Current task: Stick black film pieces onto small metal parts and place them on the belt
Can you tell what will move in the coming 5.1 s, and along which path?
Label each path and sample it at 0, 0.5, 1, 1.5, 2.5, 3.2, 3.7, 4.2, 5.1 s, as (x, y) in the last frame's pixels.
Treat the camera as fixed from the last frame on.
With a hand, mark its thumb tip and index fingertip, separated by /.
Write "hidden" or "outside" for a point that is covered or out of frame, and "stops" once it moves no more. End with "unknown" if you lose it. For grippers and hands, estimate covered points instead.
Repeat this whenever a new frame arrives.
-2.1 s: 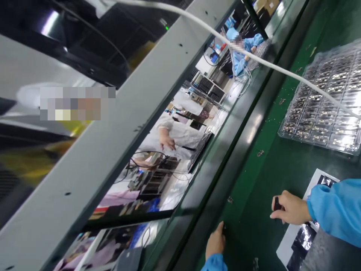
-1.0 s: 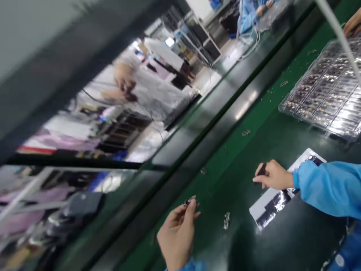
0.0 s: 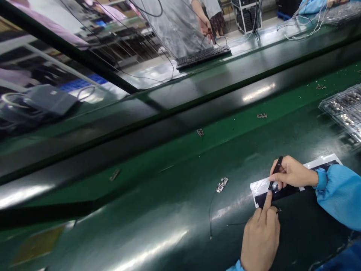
black tweezers: (276, 171) (278, 165) (281, 163) (279, 168) (278, 167) (284, 159) (277, 159) (273, 156) (276, 159)
small metal part with thin wire: (279, 210) (275, 209) (265, 186) (266, 187) (266, 187) (251, 187) hidden hidden (152, 161)
small metal part with thin wire: (262, 115) (262, 115) (262, 115) (262, 115) (262, 115) (262, 115) (262, 115) (203, 125) (270, 194)
left hand: (273, 217)/(277, 216) (268, 214)/(273, 212) (271, 189)/(270, 187) (271, 193)/(269, 185) (271, 192)/(268, 188) (257, 189)/(252, 184) (214, 139)/(208, 136) (216, 118)/(216, 122) (270, 198)/(271, 200)
right hand: (267, 181)/(272, 177) (267, 169)/(272, 170) (274, 165)/(276, 166) (269, 175)/(273, 175) (268, 179)/(273, 177) (273, 163)/(275, 164) (269, 165)/(272, 169) (265, 162)/(268, 165) (267, 164)/(272, 163)

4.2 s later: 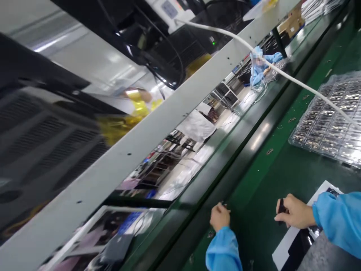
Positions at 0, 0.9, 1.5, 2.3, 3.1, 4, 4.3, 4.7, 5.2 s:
black tweezers: (281, 207) (282, 209) (284, 209) (283, 209) (282, 210) (282, 217) (282, 218) stops
small metal part with thin wire: (223, 204) (295, 250) (296, 248) (296, 248) (298, 249) (278, 245) stops
left hand: (227, 196)/(229, 198) (299, 258)/(303, 260) (299, 256)/(303, 259) (299, 257)/(303, 257) (299, 256)/(304, 257) (287, 247)/(288, 241) (289, 247)/(288, 239) (290, 248)/(288, 241) (289, 247)/(288, 243)
right hand: (276, 218)/(280, 219) (278, 220)/(282, 215) (279, 220)/(282, 216) (277, 220)/(283, 215) (276, 222)/(282, 216) (275, 231)/(283, 226) (275, 234)/(284, 227) (275, 235)/(283, 228) (277, 237)/(283, 235)

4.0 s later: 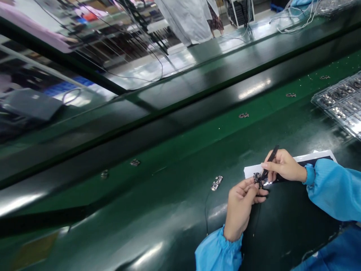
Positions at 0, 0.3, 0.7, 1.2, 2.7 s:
black tweezers: (270, 160) (269, 161) (269, 162) (269, 163) (273, 152)
small metal part with thin wire: (258, 179) (258, 179) (258, 180) (256, 180) (182, 137)
left hand: (261, 183)/(260, 180) (263, 184)/(261, 178) (263, 185)/(260, 180) (262, 184)/(258, 181) (191, 141)/(188, 140)
right hand: (259, 168)/(265, 167) (258, 170)/(265, 169) (257, 171)/(264, 169) (258, 173)/(263, 174) (262, 157)/(265, 160)

